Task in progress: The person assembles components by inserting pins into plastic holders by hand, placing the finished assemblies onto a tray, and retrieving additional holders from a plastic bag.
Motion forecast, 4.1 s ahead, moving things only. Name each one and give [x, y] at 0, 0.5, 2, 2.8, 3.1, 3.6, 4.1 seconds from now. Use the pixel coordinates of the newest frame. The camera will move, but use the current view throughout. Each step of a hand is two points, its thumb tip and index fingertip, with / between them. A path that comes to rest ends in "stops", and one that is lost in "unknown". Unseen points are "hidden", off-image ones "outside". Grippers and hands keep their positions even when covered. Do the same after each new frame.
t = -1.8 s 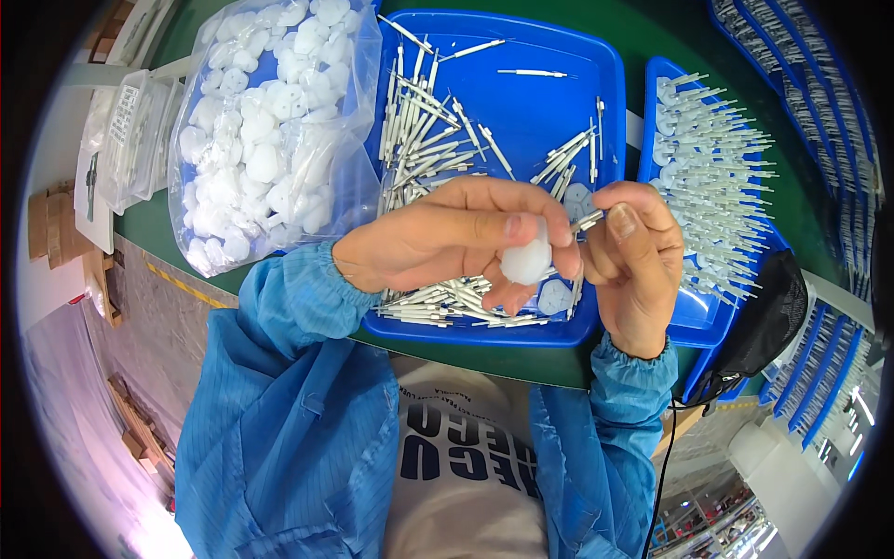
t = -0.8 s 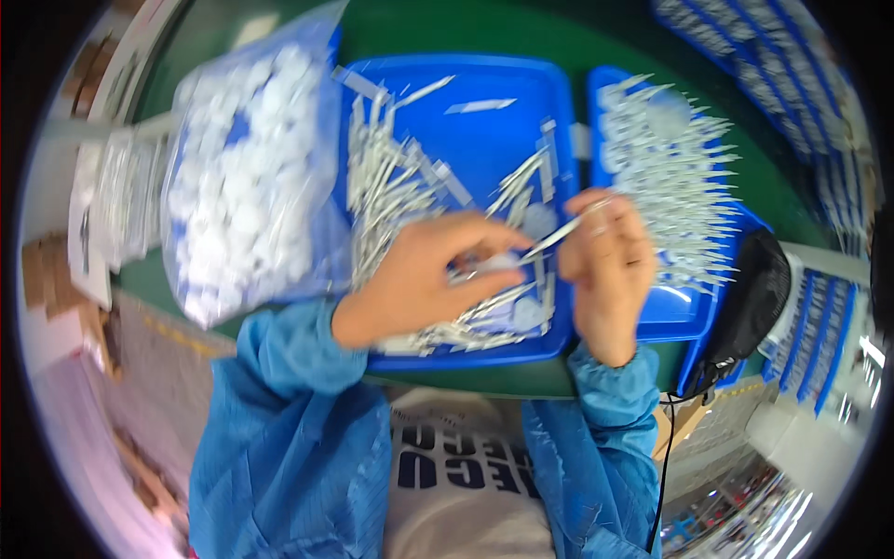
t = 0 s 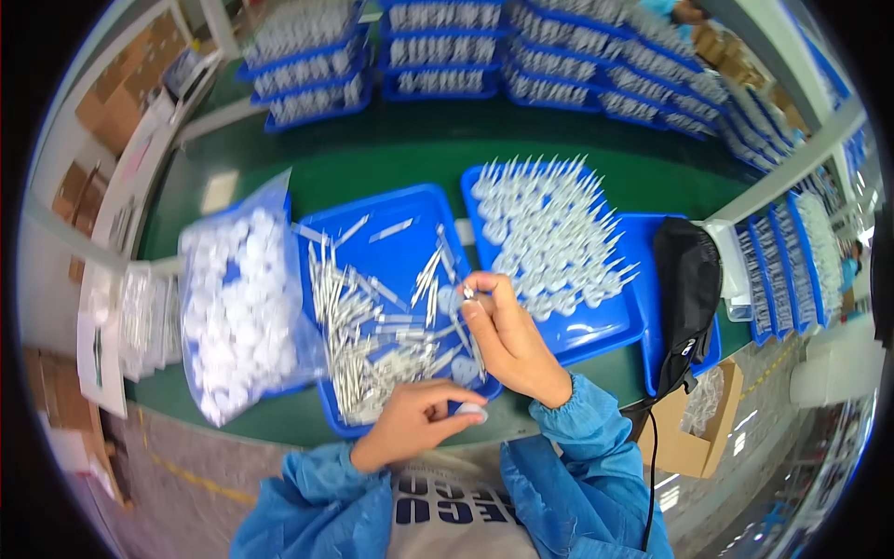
white plastic holder: [471, 412] [427, 350] [411, 317] [399, 314] [411, 313] [405, 284] [381, 290]
white pin with metal tip: [469, 296] hidden [433, 329] [418, 322] [425, 324] [427, 290] [404, 294]
left hand: [474, 421]/[480, 403] [421, 364]/[421, 340] [409, 335]/[402, 310] [402, 334]/[394, 312] [411, 331]/[405, 308] [404, 301]/[396, 280] [381, 309]/[372, 281]
right hand: [467, 313]/[470, 287] [468, 372]/[457, 350] [428, 343]/[427, 337] [425, 329]/[435, 321] [431, 337]/[434, 330] [428, 304]/[428, 299] [401, 304]/[402, 316]

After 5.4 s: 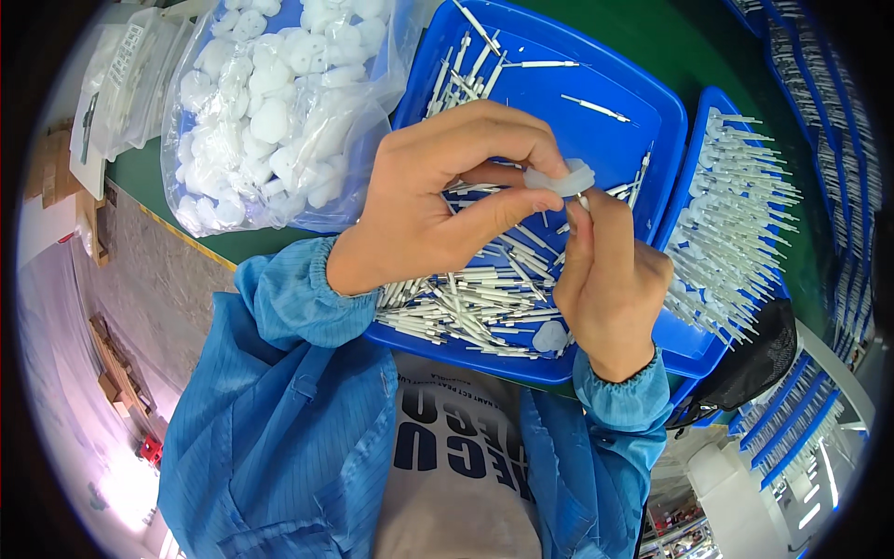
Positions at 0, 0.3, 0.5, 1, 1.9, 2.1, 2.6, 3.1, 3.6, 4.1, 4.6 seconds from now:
white plastic holder: [560, 177] [543, 183] [565, 176] [578, 202] [575, 231] [595, 236] [572, 238] [573, 264] [562, 218] [559, 215] [549, 208]
white pin with metal tip: [583, 204] [559, 206] [578, 195] [602, 227] hidden hidden hidden hidden hidden hidden hidden
white pin with metal tip: hidden hidden hidden hidden hidden hidden hidden hidden hidden [624, 203] [612, 250]
left hand: [542, 199]/[557, 162] [523, 204]/[537, 170] [545, 203]/[555, 159] [554, 226]/[571, 190] [541, 250]/[553, 215] [550, 274]/[558, 248] [558, 260]/[577, 228] [517, 293]/[537, 293] [539, 262]/[524, 258] [535, 249]/[530, 225] [523, 241]/[547, 223]
right hand: [561, 212]/[574, 196] [547, 220]/[556, 215] [569, 216]/[568, 209] [611, 229]/[576, 278] [553, 247]/[572, 233] [563, 249]/[579, 235] [568, 255]/[574, 232] [567, 301]/[568, 278] [617, 218]/[619, 192] [611, 219]/[620, 203] [574, 237]/[595, 216]

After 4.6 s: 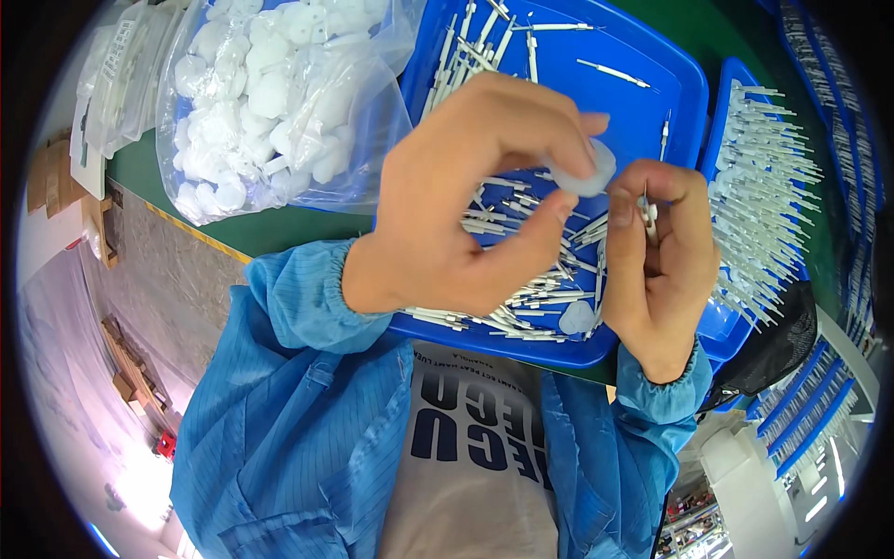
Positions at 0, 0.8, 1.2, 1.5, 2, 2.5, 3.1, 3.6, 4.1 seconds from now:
white plastic holder: [584, 166] [593, 158] [604, 152] [599, 158] [593, 160] [593, 164] [557, 107] [580, 132] [582, 144]
white pin with metal tip: hidden [583, 223] [600, 217] [596, 218] [580, 234] [580, 233] [547, 195] [583, 223] [560, 228]
white pin with metal tip: [648, 217] [614, 192] [631, 190] [620, 191] [616, 203] [615, 196] [608, 189] [602, 183] [629, 191]
left hand: [554, 205]/[586, 180] [548, 191]/[575, 142] [556, 183]/[585, 131] [557, 191]/[581, 135] [564, 197]/[577, 142] [566, 193]/[587, 146] [528, 127]/[532, 72] [556, 157]/[562, 104] [555, 170]/[569, 116]
right hand: [607, 202]/[629, 180] [592, 210]/[598, 208] [608, 205]/[610, 195] [607, 209]/[606, 202] [592, 219]/[598, 208] [600, 212]/[605, 206] [575, 193]/[579, 173] [579, 197]/[592, 188] [588, 198]/[612, 183]

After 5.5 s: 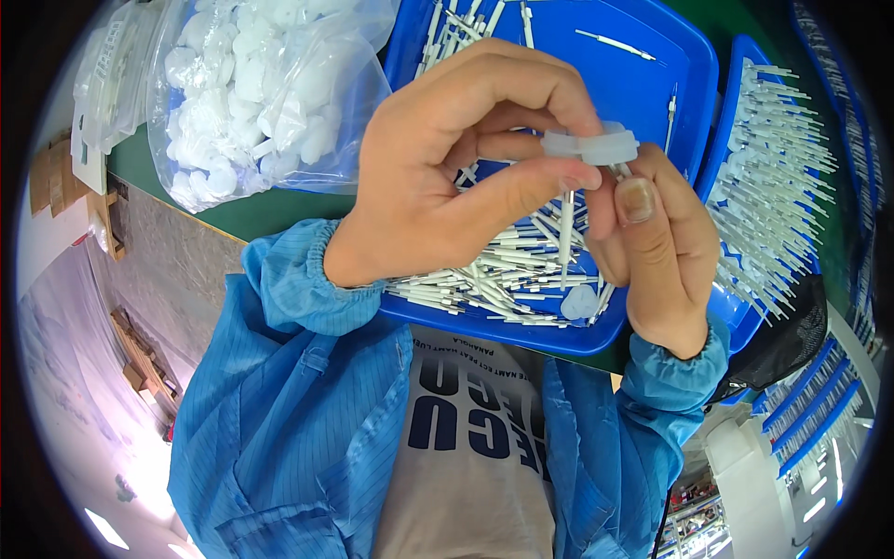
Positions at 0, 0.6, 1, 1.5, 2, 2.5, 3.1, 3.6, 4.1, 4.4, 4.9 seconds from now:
white plastic holder: [591, 145] [631, 175] [593, 148] [567, 95] [551, 66] [562, 64] [587, 93] [576, 121] [579, 165] [601, 201] [583, 167]
white pin with metal tip: [567, 228] [560, 216] [555, 208] [547, 197] [519, 167] [542, 158] [578, 186] [573, 206] [515, 249] [547, 275] [586, 308]
white pin with metal tip: [622, 173] [610, 182] [602, 188] [589, 198] [553, 158] [551, 163] [585, 190] [577, 211] [520, 250] [555, 281] [597, 319]
white pin with metal tip: hidden hidden hidden hidden [595, 125] [580, 185] [617, 147] [612, 148] [602, 196] hidden hidden
left hand: [565, 188]/[580, 122] [581, 234]/[586, 158] [566, 184]/[586, 128] [544, 143]/[561, 60] [472, 74]/[502, 33] [502, 82]/[530, 32] [538, 113]/[566, 60] [555, 160]/[563, 98] [543, 189]/[540, 137] [556, 264]/[566, 176] [565, 204]/[582, 193]
right hand: [592, 202]/[586, 173] [572, 192]/[607, 160] [597, 191]/[597, 167] [572, 193]/[571, 167] [618, 175]/[628, 158] [570, 183]/[580, 166] [605, 166]/[606, 163] [603, 165]/[598, 150] [580, 207]/[588, 180] [573, 215]/[608, 190] [596, 195]/[602, 181]

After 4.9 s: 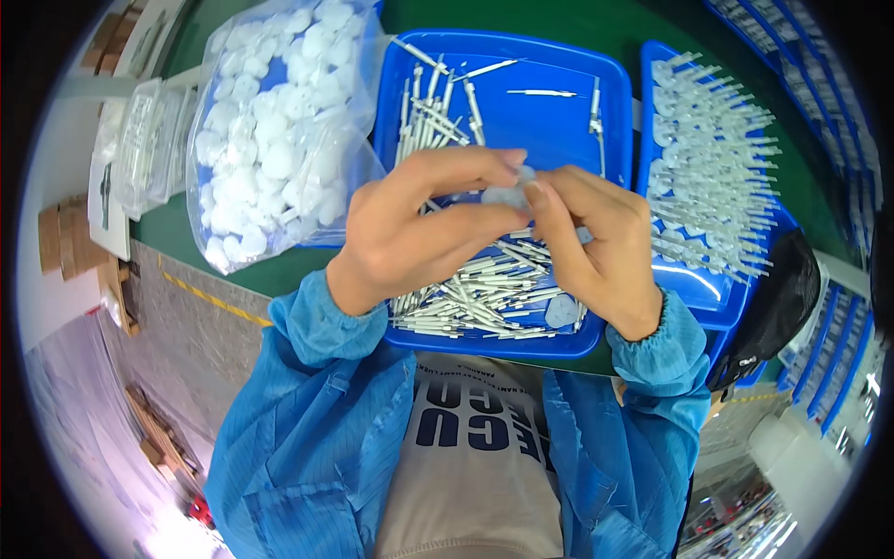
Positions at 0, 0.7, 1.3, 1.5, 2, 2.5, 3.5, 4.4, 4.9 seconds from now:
white plastic holder: [511, 191] [598, 279] [640, 274] [640, 274] [640, 274] [640, 274] hidden hidden hidden
white plastic holder: hidden [573, 241] [573, 241] [573, 241] [577, 242] [580, 243] [497, 171] [505, 182] [513, 206]
white pin with metal tip: [540, 293] [586, 320] [653, 287] hidden hidden hidden hidden hidden hidden
white pin with metal tip: [551, 299] [601, 329] [662, 282] hidden hidden hidden hidden hidden hidden
white pin with metal tip: [542, 92] [542, 92] [542, 92] [542, 92] [538, 90] [711, 158] [523, 196] [519, 197] [526, 224]
left hand: [506, 221]/[510, 208] [545, 313]/[579, 217] [474, 253]/[487, 241] [454, 294]/[468, 271] [503, 300]/[526, 268] [533, 258]/[562, 224] [479, 187]/[489, 151] [483, 211]/[473, 165] [489, 220]/[488, 189]
right hand: [525, 208]/[531, 198] [601, 307]/[611, 279] [663, 317]/[694, 277] [597, 312]/[604, 270] [570, 141]/[572, 128] [652, 171]/[665, 135] [524, 206]/[517, 192] [507, 211]/[506, 200] [510, 237]/[509, 209]

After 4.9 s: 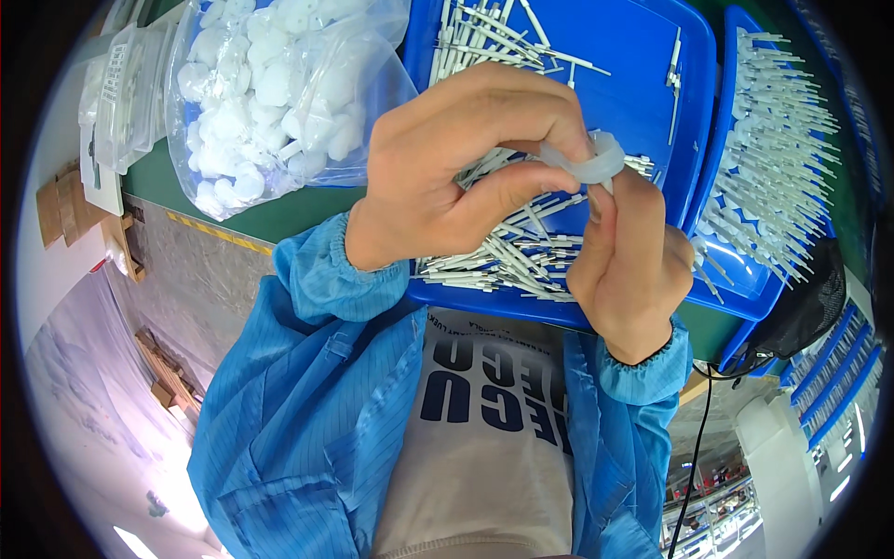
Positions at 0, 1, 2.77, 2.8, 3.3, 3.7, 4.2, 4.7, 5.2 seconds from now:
white plastic holder: [591, 159] [604, 196] [550, 106] [554, 105] [574, 148] [577, 173] [569, 145] [584, 281] [513, 68]
white pin with metal tip: [608, 186] hidden [562, 187] [562, 188] [521, 217] [544, 226] [570, 237] [529, 201] [485, 166]
white pin with metal tip: [576, 61] [576, 61] [584, 126] [588, 126] [592, 179] hidden hidden hidden [497, 150]
white pin with metal tip: hidden hidden [517, 44] [517, 44] [517, 44] [517, 44] [517, 44] [499, 38] [578, 128]
left hand: [569, 177]/[577, 138] [564, 232]/[570, 223] [538, 135]/[539, 88] [539, 136]/[538, 90] [549, 172]/[546, 120] [567, 200]/[573, 120] [529, 158]/[547, 156] [535, 331]/[534, 302] [457, 84]/[478, 25]
right hand: [585, 198]/[589, 163] [614, 183]/[608, 202] [571, 148]/[575, 137] [571, 147]/[573, 135] [566, 180]/[569, 150] [566, 191]/[581, 158] [593, 159]/[586, 151] [523, 49]/[523, 28] [547, 152]/[563, 115]

